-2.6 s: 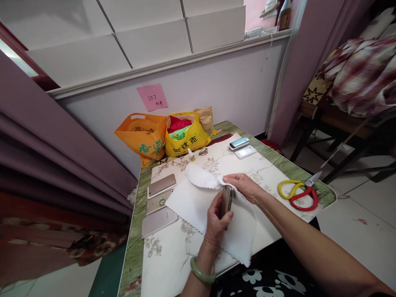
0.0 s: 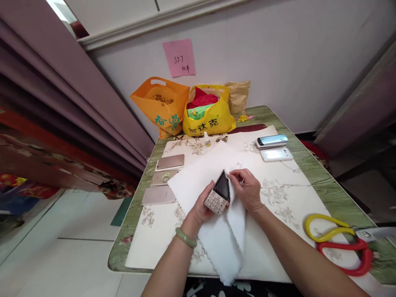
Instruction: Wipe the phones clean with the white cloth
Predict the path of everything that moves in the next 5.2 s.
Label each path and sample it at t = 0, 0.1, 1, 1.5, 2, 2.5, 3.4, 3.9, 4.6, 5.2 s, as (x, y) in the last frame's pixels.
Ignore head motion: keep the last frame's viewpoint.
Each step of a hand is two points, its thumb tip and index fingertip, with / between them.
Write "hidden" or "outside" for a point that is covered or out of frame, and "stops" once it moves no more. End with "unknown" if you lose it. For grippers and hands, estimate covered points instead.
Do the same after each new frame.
right hand: (229, 175)/(229, 175) (222, 184)/(222, 184) (225, 180)/(226, 180) (219, 185)/(221, 186) (225, 179)/(227, 181) (233, 173)/(235, 176) (244, 173)/(243, 175) (228, 179)/(226, 176) (221, 184)/(222, 184) (220, 185)/(221, 187)

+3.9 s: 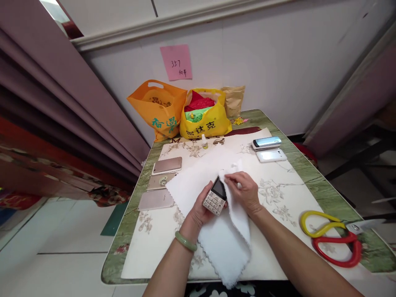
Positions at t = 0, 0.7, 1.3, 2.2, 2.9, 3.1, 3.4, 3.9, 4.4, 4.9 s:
silver keypad phone: (217, 196) (215, 196) (216, 194) (219, 192) (211, 186) (212, 189) (208, 184) (214, 189) (213, 188) (212, 182)
left hand: (213, 182)/(222, 186) (212, 183)/(220, 186) (212, 182)/(220, 185) (213, 182)/(226, 186) (209, 182)/(219, 184) (207, 181)/(217, 180) (204, 182)/(214, 182) (208, 181)/(218, 186) (207, 181)/(216, 181) (205, 181)/(215, 176)
right hand: (228, 179)/(226, 177) (222, 185)/(222, 185) (220, 187)/(221, 188) (227, 179)/(228, 180) (214, 201)/(210, 199) (220, 190)/(215, 185) (213, 207)/(207, 200) (222, 185)/(220, 182) (218, 192)/(217, 192) (242, 177)/(236, 169)

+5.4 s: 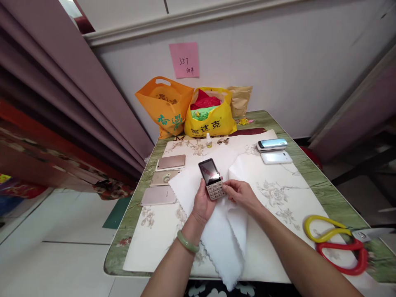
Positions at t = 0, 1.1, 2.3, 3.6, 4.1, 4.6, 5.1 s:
silver keypad phone: (212, 179) (216, 179) (217, 176) (219, 178) (218, 178) (220, 179) (206, 175)
left hand: (204, 178)/(216, 175) (221, 191)/(218, 176) (225, 197)/(218, 174) (221, 187)/(220, 175) (222, 189)/(220, 177) (220, 187)/(221, 179) (208, 180)/(211, 175)
right hand: (224, 187)/(222, 189) (226, 191)/(225, 188) (224, 192)/(225, 186) (225, 185)/(226, 189) (226, 183)/(228, 190) (227, 183)/(230, 190) (237, 175)/(246, 172)

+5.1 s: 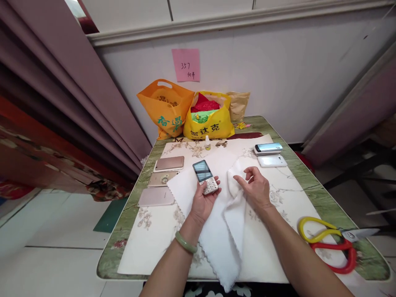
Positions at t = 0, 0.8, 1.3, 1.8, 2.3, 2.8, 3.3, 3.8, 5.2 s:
silver keypad phone: (205, 177) (212, 178) (216, 178) (217, 182) (221, 183) (220, 188) (220, 185) stops
white cloth: (218, 212) (220, 211) (217, 219) (221, 221) (223, 224) (220, 211) (216, 203) stops
left hand: (207, 181)/(210, 176) (206, 179)/(214, 176) (212, 182)/(218, 178) (217, 196)/(215, 189) (218, 202)/(214, 194) (222, 203)/(214, 193) (218, 202)/(211, 191) (216, 196)/(212, 184) (216, 195)/(210, 185)
right hand: (235, 176)/(244, 174) (253, 176)/(255, 177) (214, 197)/(210, 181) (221, 189)/(220, 176) (220, 195)/(216, 192) (229, 177)/(229, 177) (222, 201)/(213, 197) (222, 187)/(216, 183) (221, 184)/(217, 172)

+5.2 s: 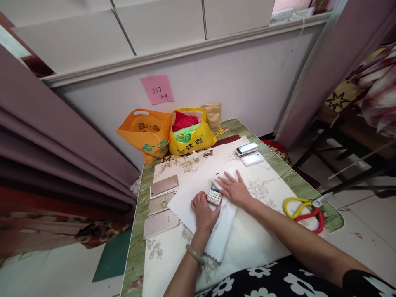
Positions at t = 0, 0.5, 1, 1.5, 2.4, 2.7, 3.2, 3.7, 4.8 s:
white cloth: (217, 212) (213, 211) (215, 212) (214, 212) (214, 213) (214, 214) (215, 213) (215, 213) (214, 204)
right hand: (219, 194)/(213, 184) (217, 206)/(210, 195) (224, 192)/(220, 182) (219, 199)/(212, 189) (219, 207)/(211, 198) (222, 206)/(215, 198) (224, 197)/(220, 187) (222, 195)/(217, 184) (237, 178)/(234, 176)

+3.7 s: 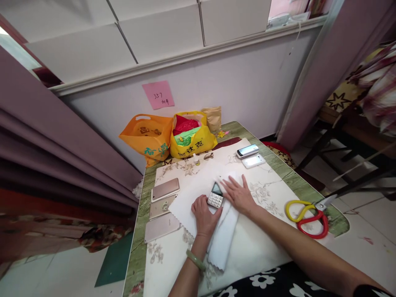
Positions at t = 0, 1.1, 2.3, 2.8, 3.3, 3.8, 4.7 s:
silver keypad phone: (217, 194) (220, 192) (213, 199) (216, 194) (214, 210) (218, 197) (215, 197)
white cloth: (216, 216) (214, 207) (213, 207) (214, 206) (210, 203) (211, 204) (213, 207)
left hand: (218, 207)/(210, 200) (210, 207)/(209, 198) (212, 206)/(212, 199) (210, 205)/(209, 200) (216, 210)/(216, 209) (217, 209)/(216, 208) (221, 207)/(205, 194)
right hand: (222, 198)/(217, 187) (237, 181)/(235, 178) (222, 200)/(212, 196) (246, 183)/(242, 181) (224, 208)/(213, 205) (226, 193)/(218, 189) (238, 186)/(233, 183)

